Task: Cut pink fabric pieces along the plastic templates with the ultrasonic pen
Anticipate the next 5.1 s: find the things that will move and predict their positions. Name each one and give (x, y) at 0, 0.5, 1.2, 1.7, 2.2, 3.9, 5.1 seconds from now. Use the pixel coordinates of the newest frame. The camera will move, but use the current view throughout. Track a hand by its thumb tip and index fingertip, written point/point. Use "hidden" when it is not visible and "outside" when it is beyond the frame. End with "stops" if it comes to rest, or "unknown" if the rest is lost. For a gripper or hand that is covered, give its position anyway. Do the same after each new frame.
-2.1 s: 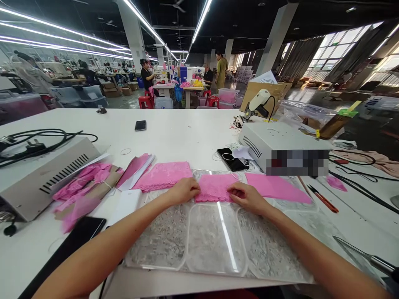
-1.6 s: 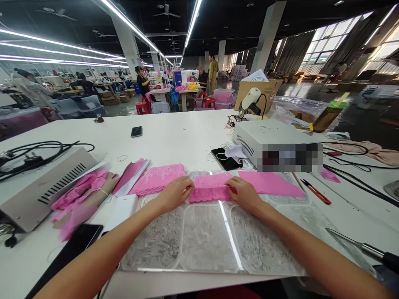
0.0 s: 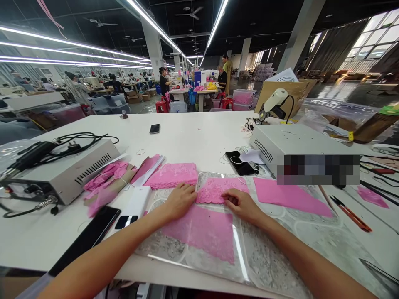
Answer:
pink lace piece: (219, 189) (219, 190) (227, 191) (217, 192) (248, 179) (297, 241) hidden
plain pink mesh piece: (288, 196) (288, 196) (288, 196) (288, 196) (288, 196) (279, 190) (285, 237)
plain pink mesh piece: hidden hidden hidden hidden hidden (279, 192) (286, 239)
left hand: (193, 196)/(195, 200) (197, 198)/(197, 203) (196, 197)/(198, 200) (207, 195)/(204, 194) (241, 190)/(236, 191) (272, 195)/(268, 189) (268, 240)/(268, 248)
right hand: (226, 200)/(222, 199) (225, 201)/(221, 199) (203, 197)/(201, 199) (216, 178)/(217, 182) (265, 170)/(266, 171) (313, 208)/(308, 209) (345, 265)/(330, 257)

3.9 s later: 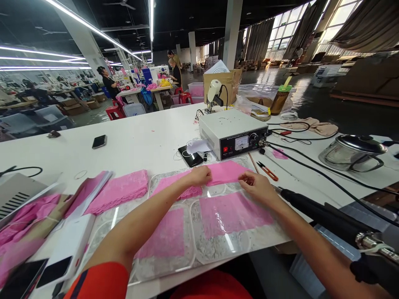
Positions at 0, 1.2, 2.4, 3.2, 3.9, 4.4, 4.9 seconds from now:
plain pink mesh piece: (226, 172) (232, 211) (217, 203) (217, 202) (237, 216) (194, 201) (164, 233)
plain pink mesh piece: (226, 174) (232, 213) (219, 205) (219, 205) (234, 221) (243, 214) (243, 214)
left hand: (215, 180)/(214, 175) (210, 222)/(210, 230) (258, 216)/(257, 221) (255, 213)/(251, 220) (249, 203)/(250, 208) (174, 203)/(175, 208) (124, 253)/(127, 260)
right hand: (240, 181)/(238, 182) (261, 217)/(252, 215) (269, 217)/(263, 209) (273, 216)/(270, 210) (270, 221)/(266, 217) (204, 219)/(204, 224) (184, 224)/(183, 226)

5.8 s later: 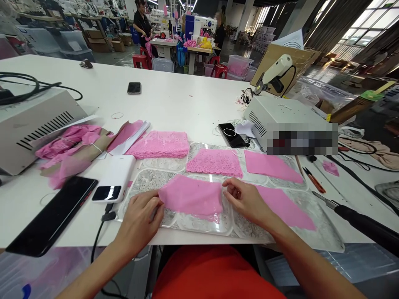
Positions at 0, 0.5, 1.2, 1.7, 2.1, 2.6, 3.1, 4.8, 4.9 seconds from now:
black ultrasonic cutting pen: (371, 230) (371, 230) (371, 230) (371, 230) (394, 238) outside outside hidden hidden
left hand: (160, 203)/(162, 207) (159, 200)/(158, 204) (181, 210)/(191, 191) (272, 207)/(279, 202) (280, 215)/(298, 211) (282, 216)/(297, 211) (282, 217)/(305, 212) (256, 204)/(262, 196) (250, 207)/(258, 197)
right hand: (226, 193)/(223, 191) (223, 210)/(218, 211) (258, 221)/(252, 212) (354, 235)/(376, 228) (390, 221)/outside outside outside unknown

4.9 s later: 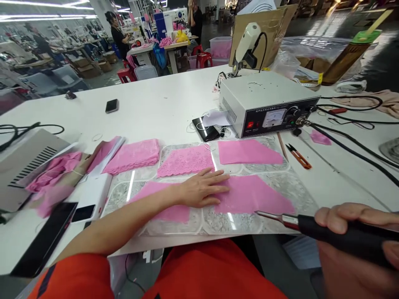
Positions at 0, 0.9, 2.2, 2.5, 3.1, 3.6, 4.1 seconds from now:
black ultrasonic cutting pen: hidden (309, 229) (279, 230) (264, 230) (233, 237) stops
left hand: (220, 203)/(229, 191) (222, 204)/(230, 190) (210, 201)/(218, 194) (171, 222)/(184, 213) (163, 226)/(176, 212) (163, 223)/(175, 210) (162, 222)/(174, 209)

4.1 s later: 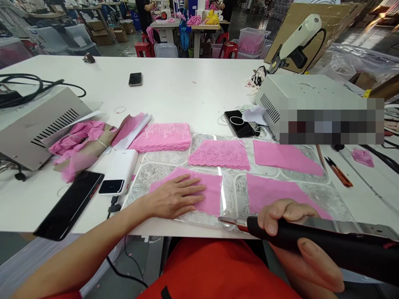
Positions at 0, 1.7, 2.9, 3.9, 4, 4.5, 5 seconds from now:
plain pink mesh piece: (195, 191) (195, 191) (211, 198) (211, 196) stops
black ultrasonic cutting pen: (325, 244) (321, 238) hidden hidden (301, 224) (233, 226) (220, 224)
left hand: (194, 209)/(205, 199) (195, 208)/(204, 198) (194, 196)/(200, 192) (184, 201)/(193, 188) (184, 201)/(193, 189) (185, 204)/(192, 191) (184, 204)/(192, 192)
right hand: (306, 240)/(291, 218) (292, 225)/(285, 211) unknown

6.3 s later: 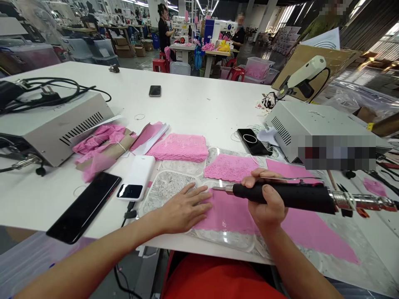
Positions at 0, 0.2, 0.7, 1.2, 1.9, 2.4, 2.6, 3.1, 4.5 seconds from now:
black ultrasonic cutting pen: (287, 195) (285, 196) (283, 193) (369, 210) (361, 209) (362, 209) (359, 207) outside outside
left hand: (205, 216)/(213, 208) (206, 216)/(213, 207) (205, 214)/(213, 206) (203, 210)/(215, 200) (203, 209)/(217, 200) stops
right hand: (263, 186)/(261, 177) (262, 187)/(260, 178) (259, 185)/(260, 180) (337, 196)/(333, 188) (325, 193)/(325, 189) (329, 195)/(329, 189) (325, 193)/(326, 190) (362, 217)/(354, 206) (370, 226)/(361, 216)

